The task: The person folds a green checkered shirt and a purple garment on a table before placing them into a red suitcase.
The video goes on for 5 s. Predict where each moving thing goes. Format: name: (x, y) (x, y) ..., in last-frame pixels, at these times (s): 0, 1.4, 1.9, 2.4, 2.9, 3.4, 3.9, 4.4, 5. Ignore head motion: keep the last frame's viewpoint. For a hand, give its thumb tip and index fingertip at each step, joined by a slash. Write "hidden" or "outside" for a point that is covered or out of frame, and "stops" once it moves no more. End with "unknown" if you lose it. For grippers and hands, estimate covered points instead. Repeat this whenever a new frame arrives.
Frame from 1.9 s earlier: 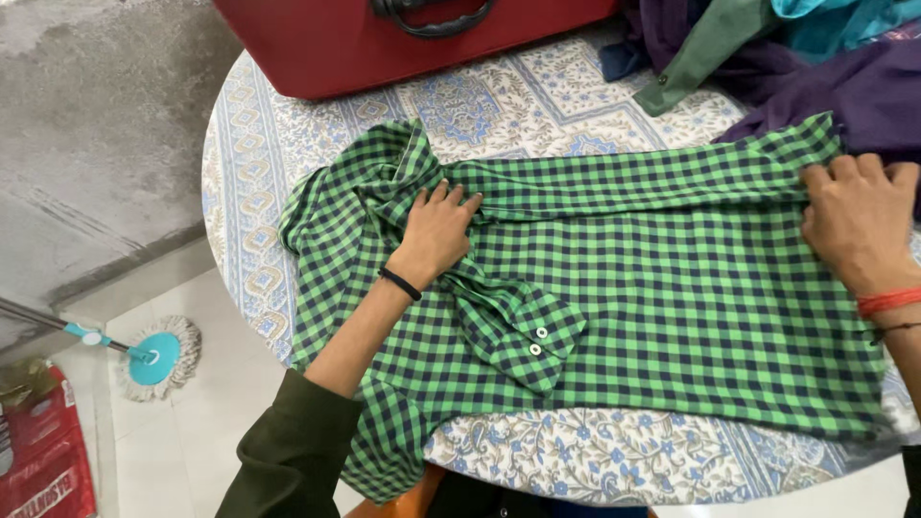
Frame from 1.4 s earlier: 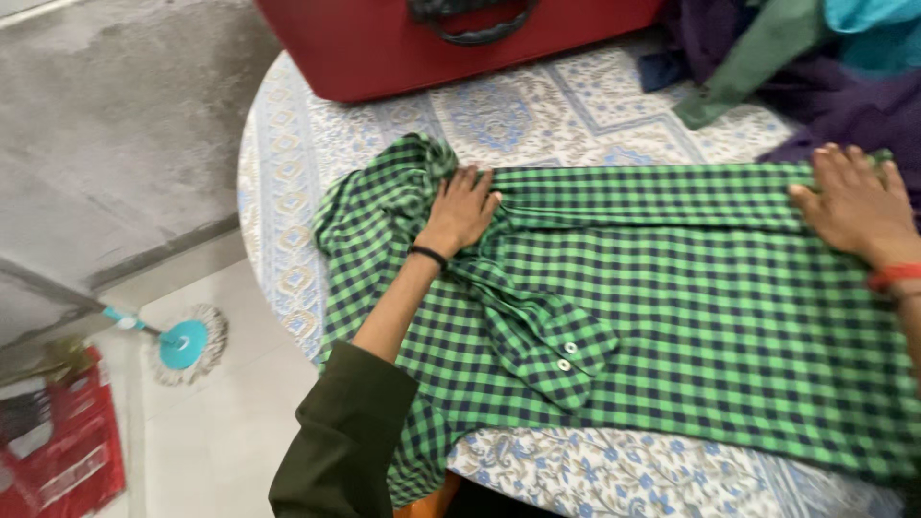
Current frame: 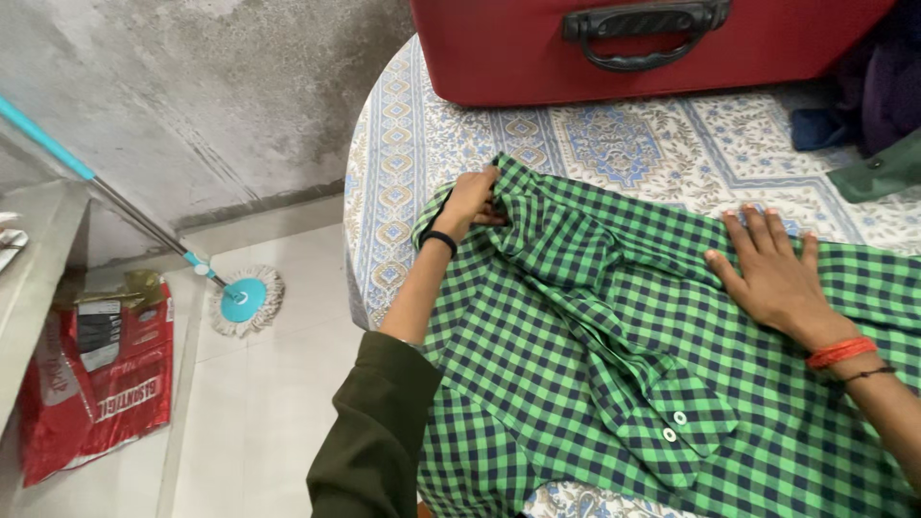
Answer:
green checkered shirt: (662, 353) (662, 377) (711, 381) (704, 379) (701, 376) (688, 376) (694, 377) (711, 378) (721, 393)
left hand: (494, 169)/(491, 186) (543, 250)/(537, 223) (553, 340)/(537, 326) (551, 261)/(529, 252) (568, 190)/(565, 188) (578, 188)/(574, 183) (643, 272)/(644, 223) (622, 495)/(597, 428) (495, 475)/(519, 450)
right hand: (713, 258)/(731, 214) (713, 358)/(686, 316) (834, 365)/(841, 364) outside outside outside (898, 342)/outside outside outside

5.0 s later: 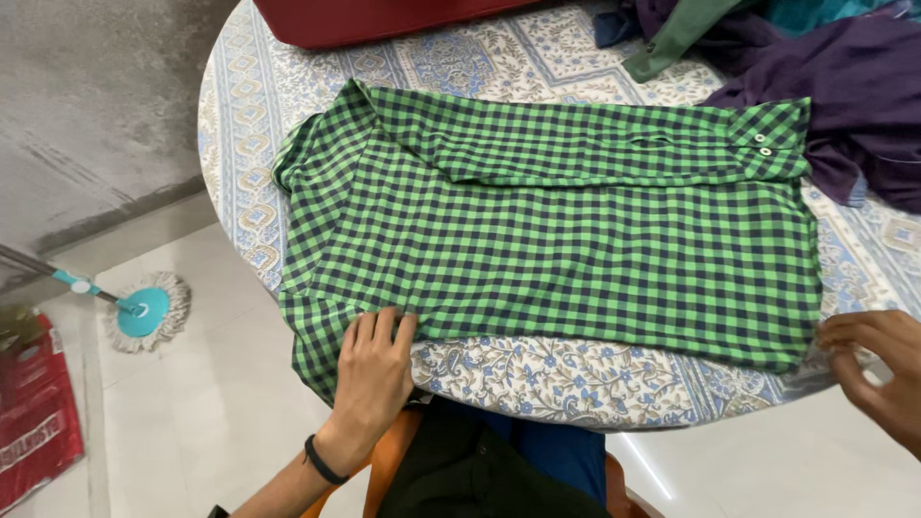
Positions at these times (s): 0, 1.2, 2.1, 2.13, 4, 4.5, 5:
green checkered shirt: (547, 230) (559, 199) (541, 179) (537, 181) (506, 179) (529, 191) (539, 187)
left hand: (394, 345)/(407, 318) (422, 146)/(421, 155) (377, 208)/(356, 194) (369, 220)/(346, 210) (357, 164)/(351, 151) (445, 225)/(441, 218) (382, 169)/(396, 178)
right hand: (821, 351)/(819, 340) (772, 218)/(770, 209) (578, 251)/(584, 230) (556, 259)/(562, 237) unknown

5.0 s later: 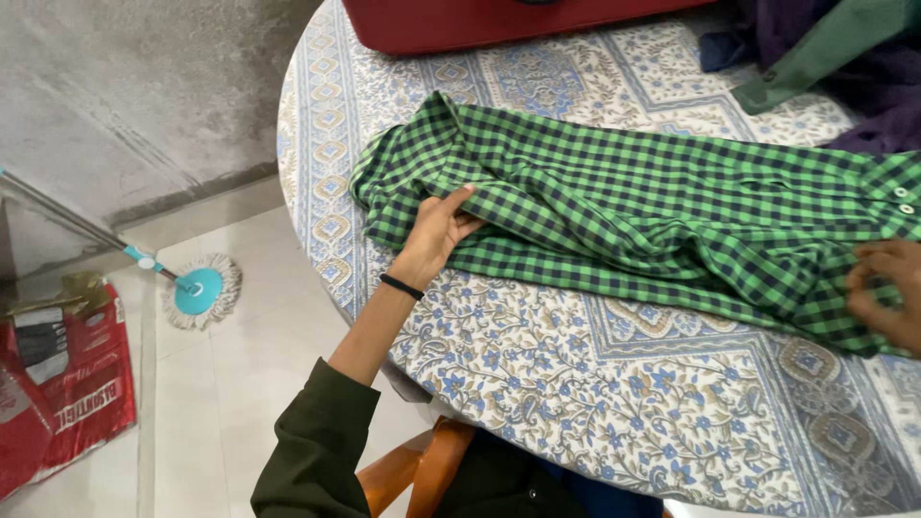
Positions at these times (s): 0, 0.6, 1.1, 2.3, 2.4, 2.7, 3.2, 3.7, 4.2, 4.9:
green checkered shirt: (633, 223) (644, 226) (653, 223) (648, 219) (631, 218) (628, 210) (607, 219) (571, 214) (544, 190) (508, 188)
left hand: (467, 187)/(479, 197) (448, 190)/(474, 192) (447, 201)/(460, 207) (699, 216)/(688, 169) (762, 213)/(737, 166) (812, 220)/(794, 171) (711, 161)/(732, 143) (668, 175)/(715, 168) (513, 137)/(516, 106) (372, 124)/(375, 132)
right hand: (799, 293)/(829, 267) (871, 312)/(862, 297) (897, 290)/outside (910, 258)/outside (907, 232)/outside (901, 213)/outside (841, 167)/(860, 180) (739, 194)/(746, 151) (515, 145)/(525, 96) (424, 144)/(425, 128)

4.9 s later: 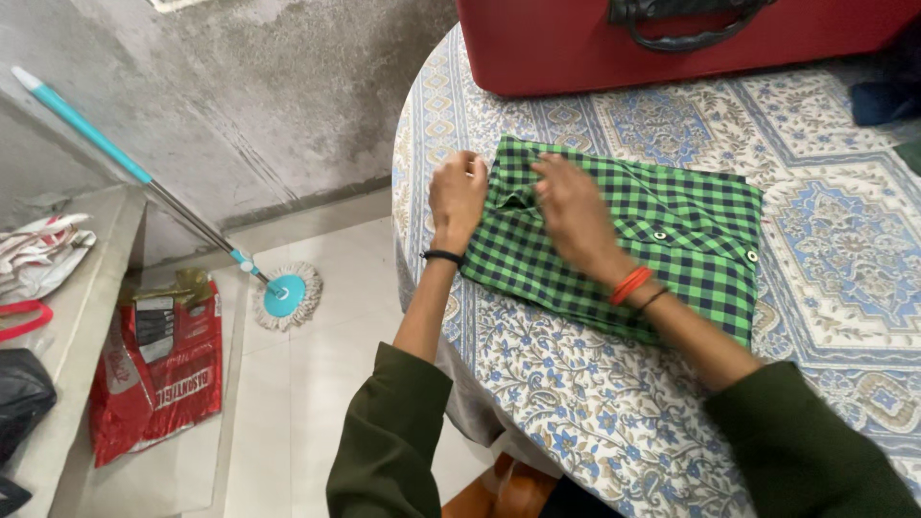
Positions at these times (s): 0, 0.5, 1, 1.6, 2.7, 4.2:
green checkered shirt: (619, 237) (627, 239) (618, 245) (616, 245) (906, 327) (770, 309)
left hand: (484, 160)/(483, 167) (517, 229)/(500, 221) (519, 209)/(511, 208) (505, 197)/(501, 166) outside (760, 283)/(741, 233)
right hand: (538, 187)/(539, 170) (516, 183)/(520, 179) (524, 164)/(512, 185) (724, 244)/(761, 266) outside (774, 304)/(832, 266)

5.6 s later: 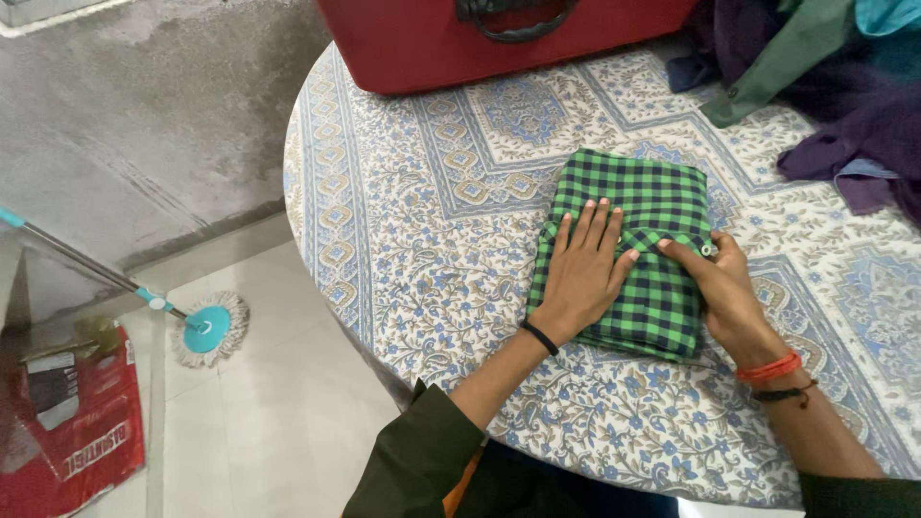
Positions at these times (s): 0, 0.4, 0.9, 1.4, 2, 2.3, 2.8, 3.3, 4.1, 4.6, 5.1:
green checkered shirt: (626, 255) (655, 240) (644, 243) (638, 270) (630, 254) (629, 219) (625, 42) outside outside (443, 52) (439, 53)
left hand: (634, 252)/(615, 210) (628, 222)/(620, 186) (519, 178)/(564, 201) (560, 221)/(568, 231) (544, 227)/(545, 225) (539, 216)/(541, 208) (522, 78)/(519, 84) (491, 13)/(506, 24) outside (404, 70)/(381, 57) (403, 68)/(395, 41)
right hand: (665, 249)/(698, 233) (684, 213)/(708, 178) (635, 274)/(605, 244) (740, 282)/(770, 309) (698, 257)/(727, 237) (692, 227)/(702, 212) (702, 68)/(697, 71) (685, 3)/(679, 12) outside (486, 56)/(482, 43) (482, 59)/(481, 25)

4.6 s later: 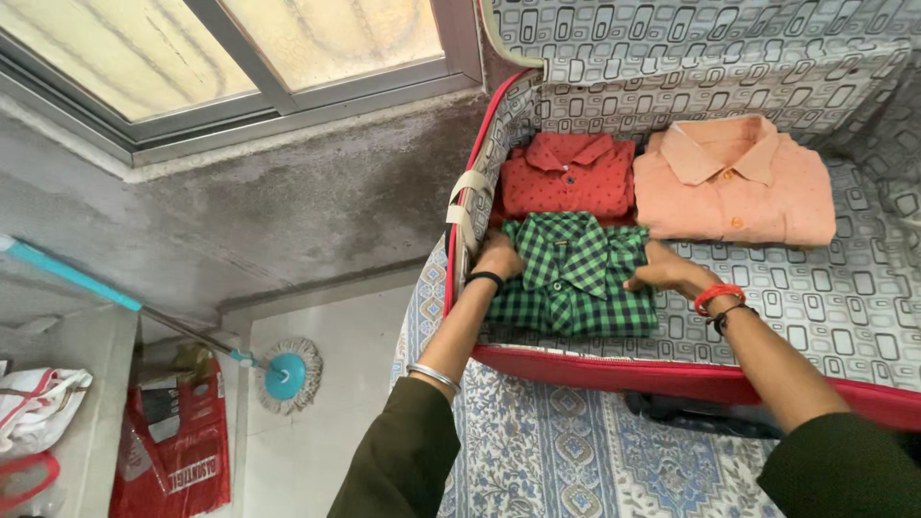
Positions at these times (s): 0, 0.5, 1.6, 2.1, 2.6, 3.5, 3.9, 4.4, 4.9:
green checkered shirt: (571, 276) (566, 287) (560, 252) hidden hidden hidden hidden hidden hidden
purple shirt: outside outside outside outside outside (775, 483) (752, 493) outside (741, 488)
left hand: (515, 255)/(491, 228) (515, 263)/(512, 231) (707, 293)/(664, 294) (857, 397)/(870, 335) outside outside outside outside outside
right hand: (624, 285)/(621, 251) (617, 283)/(626, 238) (735, 283)/(739, 284) outside outside outside outside outside outside

